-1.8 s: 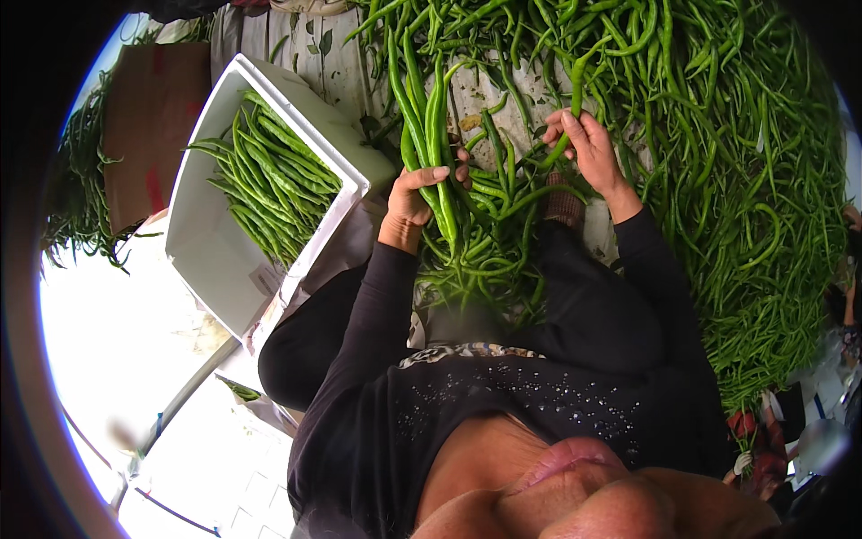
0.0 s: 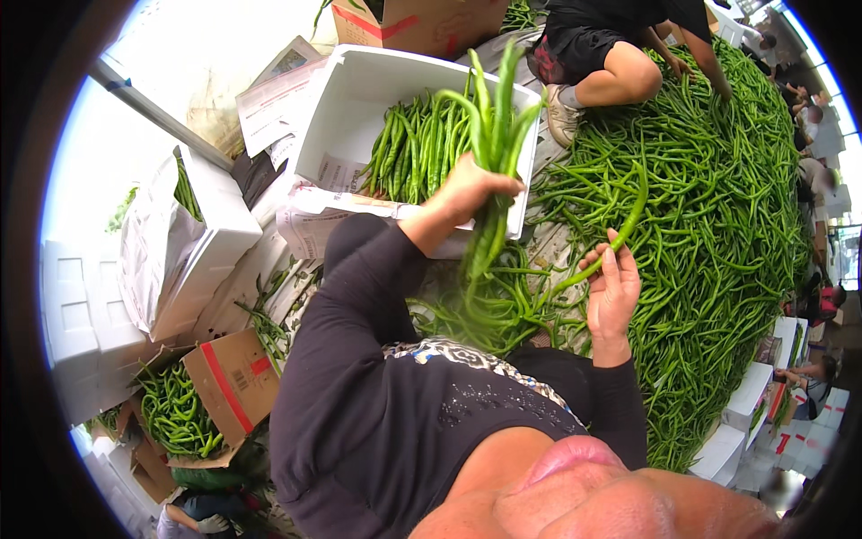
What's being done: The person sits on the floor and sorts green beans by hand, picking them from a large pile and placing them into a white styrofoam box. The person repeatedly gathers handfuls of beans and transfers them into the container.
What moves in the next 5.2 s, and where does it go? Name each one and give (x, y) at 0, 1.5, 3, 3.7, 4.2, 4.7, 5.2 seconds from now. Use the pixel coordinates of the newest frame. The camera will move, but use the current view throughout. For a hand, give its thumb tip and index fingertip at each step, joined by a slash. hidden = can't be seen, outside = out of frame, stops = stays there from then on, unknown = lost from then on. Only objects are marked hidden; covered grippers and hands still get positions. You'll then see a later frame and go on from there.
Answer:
bunch of straight green beans: (496, 148) (382, 160) hidden hidden hidden hidden hidden
long curved green bean: (624, 234) (586, 270) hidden hidden hidden hidden hidden
large bunch of curly green beans: (505, 294) (505, 294) (487, 314) (497, 326) (509, 327) (545, 336) (576, 352)
left hand: (523, 189)/(517, 176) (376, 160)/(365, 139) (523, 287)/(518, 269) (497, 312)/(515, 288) (512, 319)/(529, 297) (517, 347)/(565, 303) (553, 364)/(609, 306)
right hand: (609, 252)/(609, 233) (581, 278)/(579, 267) (483, 339)/(477, 352) (488, 341)/(482, 339) (499, 332)/(494, 327) (512, 348)/(520, 335) (557, 366)/(567, 349)

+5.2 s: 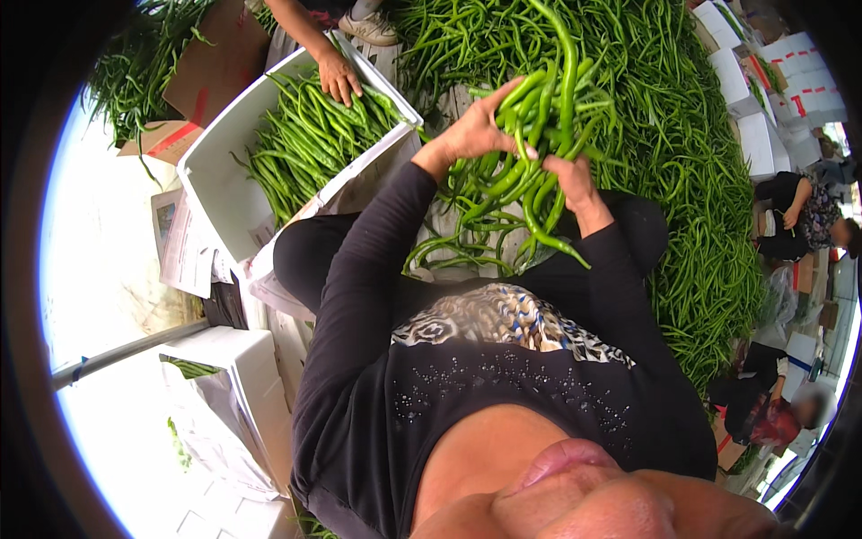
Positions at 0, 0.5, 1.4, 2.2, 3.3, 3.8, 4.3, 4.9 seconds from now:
large bunch of curly green beans: (541, 135) (551, 89) (321, 191) (339, 520) (346, 521) stops
left hand: (532, 155)/(522, 79) (543, 99)/(522, 11) unknown
right hand: (541, 159)/(533, 140) (558, 101)/(543, 77) outside (320, 504)/(303, 491) (250, 303)/(241, 303) (352, 104)/(337, 103) (490, 123)/(477, 108) (531, 148)/(527, 128)

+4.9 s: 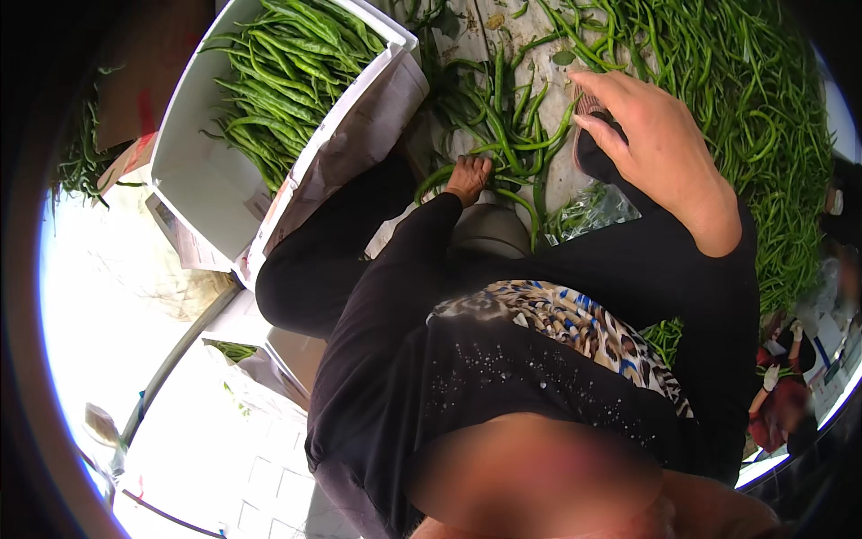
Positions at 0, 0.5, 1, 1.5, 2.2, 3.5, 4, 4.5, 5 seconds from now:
handful of curved green beans: (498, 141) (512, 124) (502, 139) (513, 135) (532, 80) (360, 527) (396, 487) hidden hidden
left hand: (476, 180)/(484, 164) (513, 126)/(538, 102) (489, 154)/(505, 138) (499, 147)/(519, 136) (519, 126)/(535, 82) (344, 524)/(343, 523) (391, 484)/(414, 492) (363, 469)/(368, 467) (230, 363)/(220, 350)
right hand: (585, 117)/(580, 76) (578, 132)/(568, 85) (577, 129)/(571, 86) (569, 136)/(560, 90) (677, 27)/outside (438, 0)/outside (475, 9)/(474, 6) (443, 27)/(435, 19) (494, 96)/(480, 63)

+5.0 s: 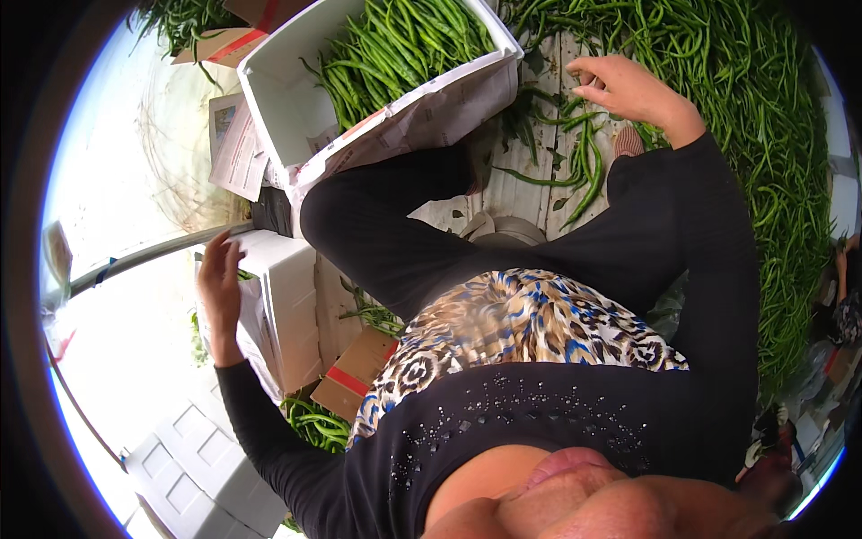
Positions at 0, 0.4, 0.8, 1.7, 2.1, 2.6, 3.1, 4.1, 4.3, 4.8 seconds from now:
small bunch of green beans: hidden (532, 132) (533, 137) (522, 95) (549, 104) (550, 158) (570, 149) (542, 125) (523, 161) (547, 150)
left hand: (235, 245)/(231, 230) (538, 139)/(530, 145) (534, 150)/(528, 153) (527, 98)/(517, 100) (554, 100)/(540, 93) (562, 155)/(549, 159) (588, 152)/(567, 153) (547, 130)/(547, 134) (561, 168)/(557, 168) (581, 158)/(582, 149)
right hand: (578, 89)/(572, 69) (603, 198)/(605, 183) (631, 201)/(611, 170) (626, 205)/(608, 175) (624, 208)/(607, 180) (622, 207)/(605, 177) (621, 215)/(603, 184) (631, 206)/(608, 179) (626, 209)/(606, 179) (624, 213)/(605, 182)

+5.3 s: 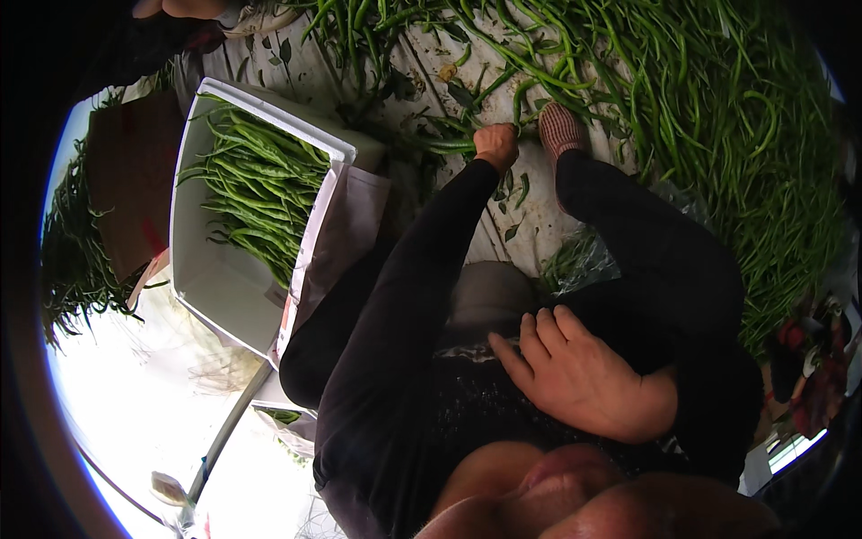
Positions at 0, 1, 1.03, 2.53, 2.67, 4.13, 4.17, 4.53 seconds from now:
small bunch of green beans: (474, 140) (240, 469) (252, 481) hidden hidden hidden hidden hidden
handful of green bean scraps: hidden hidden hidden (465, 137) (435, 135) (498, 172) stops
left hand: (509, 143)/(508, 139) (243, 461)/(232, 470) (255, 474)/(246, 481) (419, 228)/(410, 223) (421, 192)/(413, 187) (471, 177)/(462, 163) (462, 182)/(454, 169) (419, 180)/(412, 175)
right hand: (536, 365)/(505, 334) (449, 221)/(431, 191) (448, 218)/(430, 190) (488, 135)/(483, 102) (459, 147)/(452, 110) (520, 170)/(516, 165) (519, 170)/(515, 164) (504, 183)/(497, 164)

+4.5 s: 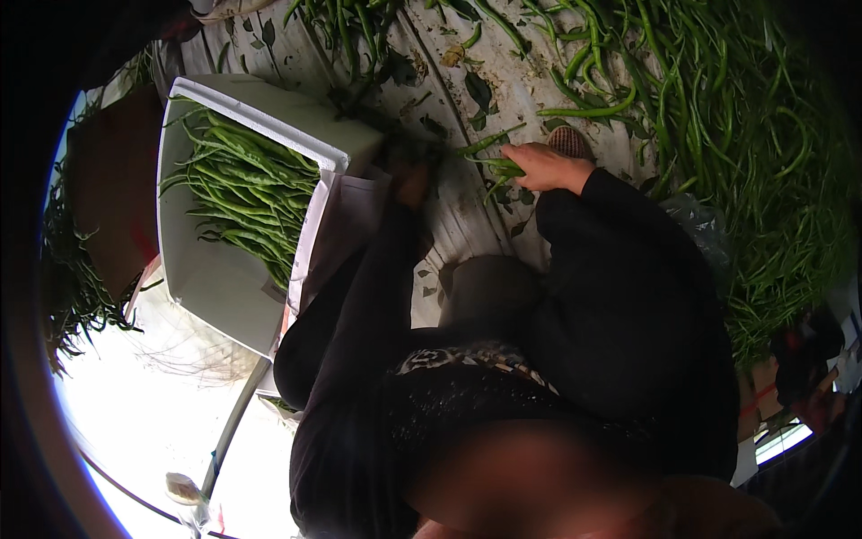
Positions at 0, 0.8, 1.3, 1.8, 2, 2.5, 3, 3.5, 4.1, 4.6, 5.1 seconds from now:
handful of green bean scraps: (504, 168) (524, 114) (551, 69) (517, 90) (532, 96) (773, 229) (631, 291) hidden hidden hidden hidden
single green bean: hidden hidden (602, 148) (602, 148) (602, 148) (602, 148) (602, 148) (602, 148) (602, 148) (535, 110) (584, 89)
clear plastic bag: (698, 232) (698, 232) (698, 232) (698, 232) (698, 232) (698, 232) (698, 232) (653, 278) (651, 257) (641, 270) (641, 270)
left hand: (421, 166)/(413, 159) (474, 155)/(472, 156) (488, 104)/(491, 109) (472, 70)/(514, 61) (491, 74)/(525, 64) (550, 100)/(555, 85) (565, 178)/(566, 168) (527, 187)/(530, 173) (465, 282)/(469, 257) (421, 342)/(421, 311) (462, 320)/(492, 278)
right hand: (515, 178)/(507, 156) (537, 128)/(536, 117) (566, 78)/(561, 71) (510, 116)/(522, 88) (521, 127)/(535, 76) (757, 222)/(775, 182) (624, 303)/(639, 290) (621, 322)/(636, 318) (634, 318)/(647, 310) (557, 135)/(558, 116) (620, 107)/(608, 111)

